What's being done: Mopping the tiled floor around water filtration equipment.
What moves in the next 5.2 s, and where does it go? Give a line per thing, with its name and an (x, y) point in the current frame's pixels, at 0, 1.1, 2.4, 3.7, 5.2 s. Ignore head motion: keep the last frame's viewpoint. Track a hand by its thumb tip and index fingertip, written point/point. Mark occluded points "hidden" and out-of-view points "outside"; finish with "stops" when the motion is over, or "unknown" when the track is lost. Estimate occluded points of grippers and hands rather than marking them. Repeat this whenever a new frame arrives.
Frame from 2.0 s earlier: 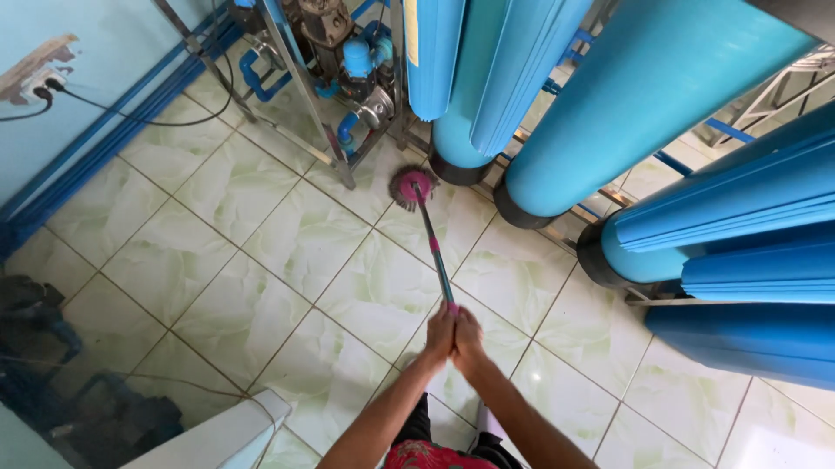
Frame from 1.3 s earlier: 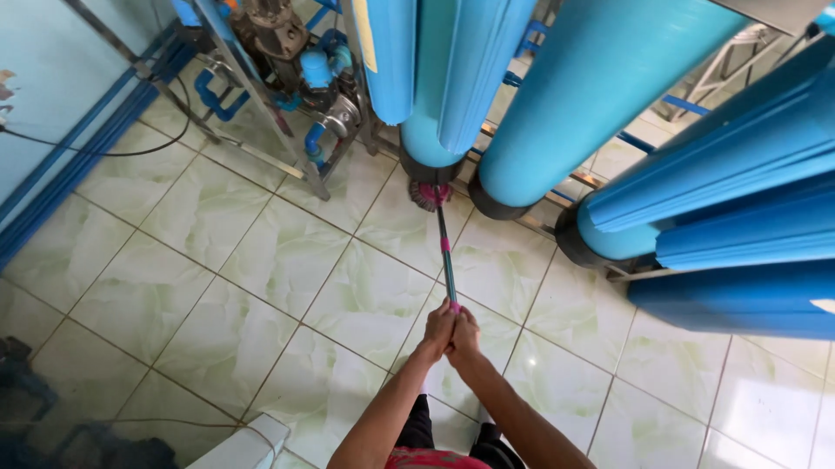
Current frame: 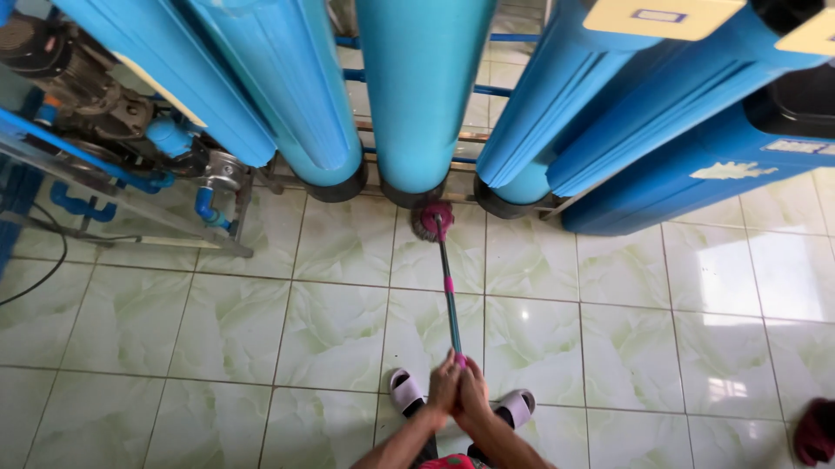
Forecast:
pink spin mop: (447, 283) (488, 281) (526, 278) (515, 297) (461, 309)
left hand: (459, 364)/(454, 348) (486, 356)/(487, 343) (514, 341)/(516, 337) (513, 373)/(510, 360) (503, 376)/(525, 389)
right hand: (464, 366)/(462, 356) (493, 362)/(488, 349) (517, 347)/(514, 334) (519, 379)/(516, 367) (521, 385)/(512, 372)

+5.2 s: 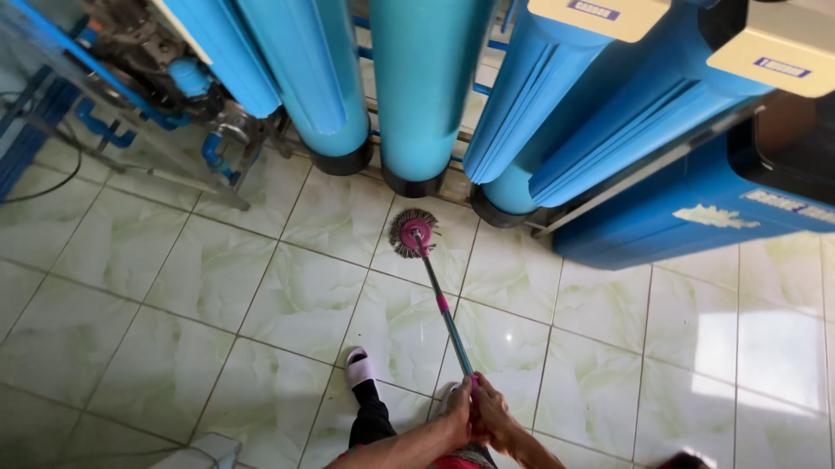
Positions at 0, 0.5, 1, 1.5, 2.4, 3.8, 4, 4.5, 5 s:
pink spin mop: (441, 301) (404, 284) (327, 301) (300, 315) (261, 412) (420, 360) (441, 346) (396, 304) (447, 297)
left hand: (466, 376)/(485, 394) (441, 342)/(458, 347) (396, 328)/(412, 328) (371, 331)/(386, 325) (329, 390)/(352, 391) (500, 347)/(508, 354) (522, 345)/(533, 354) (461, 314)/(475, 329) (505, 325)/(516, 339)
right hand: (478, 383)/(474, 371) (447, 347)/(437, 349) (398, 346)/(385, 334) (367, 337)/(364, 329) (334, 403)/(331, 407) (518, 368)/(507, 370) (539, 362)/(526, 366) (475, 332)/(463, 331) (517, 343)/(507, 340)

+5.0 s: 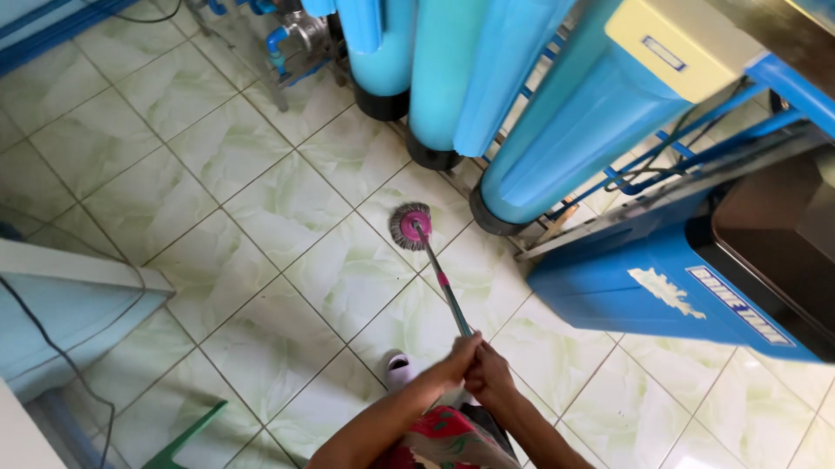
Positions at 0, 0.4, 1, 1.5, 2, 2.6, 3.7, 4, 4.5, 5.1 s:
pink spin mop: (441, 278) (488, 300) (554, 327) (571, 325) (627, 375) (631, 395) (682, 452) (629, 410) (640, 421) outside
left hand: (479, 331)/(483, 350) (525, 355)/(529, 370) (585, 385)/(595, 402) (601, 385)/(589, 385) (684, 436)/(671, 437) (694, 437)/(703, 446) outside (676, 428)/(684, 435) (699, 452)/(660, 442) outside
right hand: (479, 346)/(472, 339) (532, 370)/(526, 365) (607, 406)/(596, 394) (623, 401)/(609, 390) (726, 464)/(706, 453) outside/(715, 459) outside outside/(711, 457) outside outside

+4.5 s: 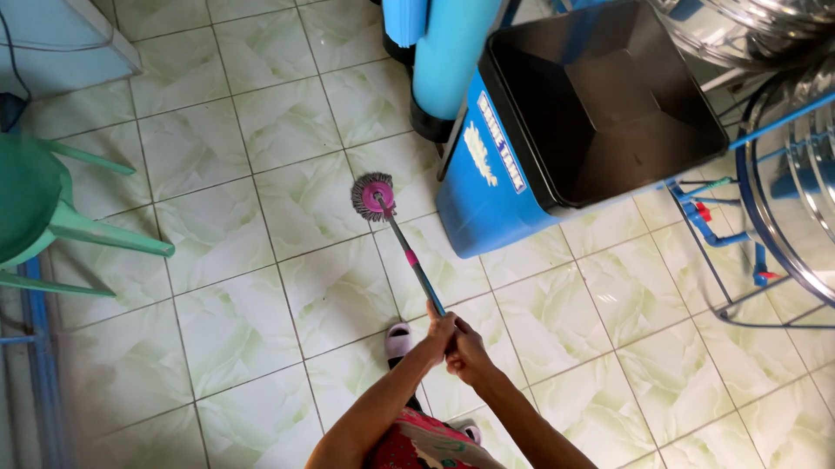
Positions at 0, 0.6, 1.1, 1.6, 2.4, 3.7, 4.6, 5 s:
pink spin mop: (411, 258) (469, 357) (451, 321) (468, 343) (583, 374) (621, 217) (610, 95) (608, 43)
left hand: (452, 311)/(432, 301) (518, 422)/(489, 406) (481, 374)/(462, 360) (509, 407)/(481, 390) (616, 444)/(594, 429) (653, 257)/(632, 259) (640, 126)/(639, 135) (637, 76)/(635, 84)
right hand: (452, 326)/(448, 314) (527, 448)/(518, 430) (488, 394)/(480, 379) (520, 427)/(511, 414) outside (676, 263)/(664, 259) (652, 130)/(645, 129) (646, 76)/(636, 78)

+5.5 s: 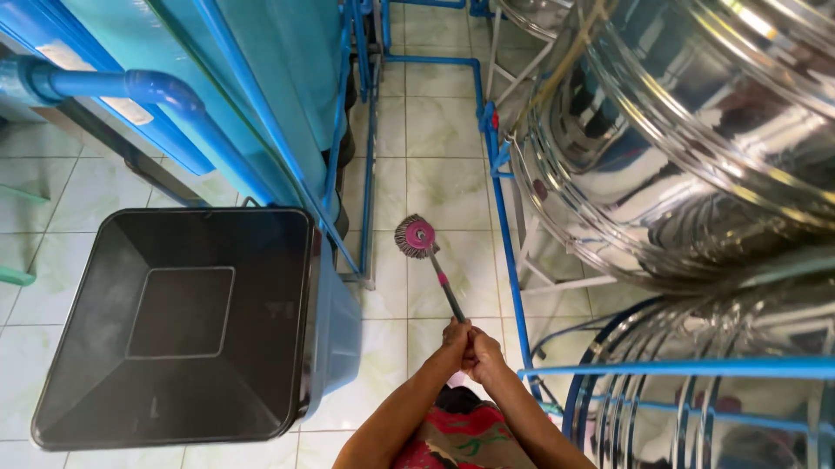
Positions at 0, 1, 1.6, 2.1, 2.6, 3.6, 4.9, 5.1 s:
pink spin mop: (442, 279) (449, 196) (445, 193) (467, 191) (471, 194) (517, 218) (482, 106) (470, 142)
left hand: (464, 310)/(464, 316) (473, 238)/(472, 242) (471, 246)/(468, 248) (483, 241)/(482, 242) (490, 246)/(487, 240) (538, 281)/(547, 290) (486, 164)/(489, 160) (493, 207)/(492, 199)
right hand: (470, 329)/(460, 324) (477, 241)/(470, 237) (474, 247)/(465, 241) (484, 241)/(477, 237) (496, 246)/(485, 244) (545, 277)/(541, 273) (491, 150)/(487, 151) (496, 195)/(494, 198)

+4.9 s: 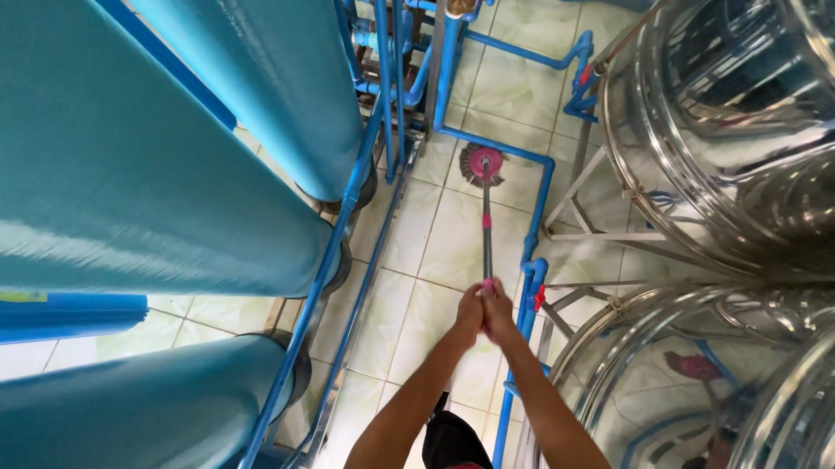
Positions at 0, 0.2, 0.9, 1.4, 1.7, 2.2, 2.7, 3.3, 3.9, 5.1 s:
pink spin mop: (487, 221) (463, 271) (449, 237) (421, 246) (428, 240) (437, 335) (433, 295) (403, 329) (384, 309) outside
left hand: (480, 293)/(485, 284) (476, 364)/(477, 346) (450, 312)/(452, 305) (456, 313)/(471, 324) (462, 302)/(473, 315) (476, 413)/(484, 420) (453, 359)/(462, 374) (437, 392)/(450, 402) (404, 373)/(419, 385) outside
right hand: (486, 284)/(484, 279) (482, 351)/(482, 341) (458, 305)/(461, 296) (461, 314)/(459, 306) (465, 307)/(462, 297) (481, 432)/(477, 414) (458, 372)/(455, 357) (434, 415)/(430, 399) (403, 398)/(408, 377) outside

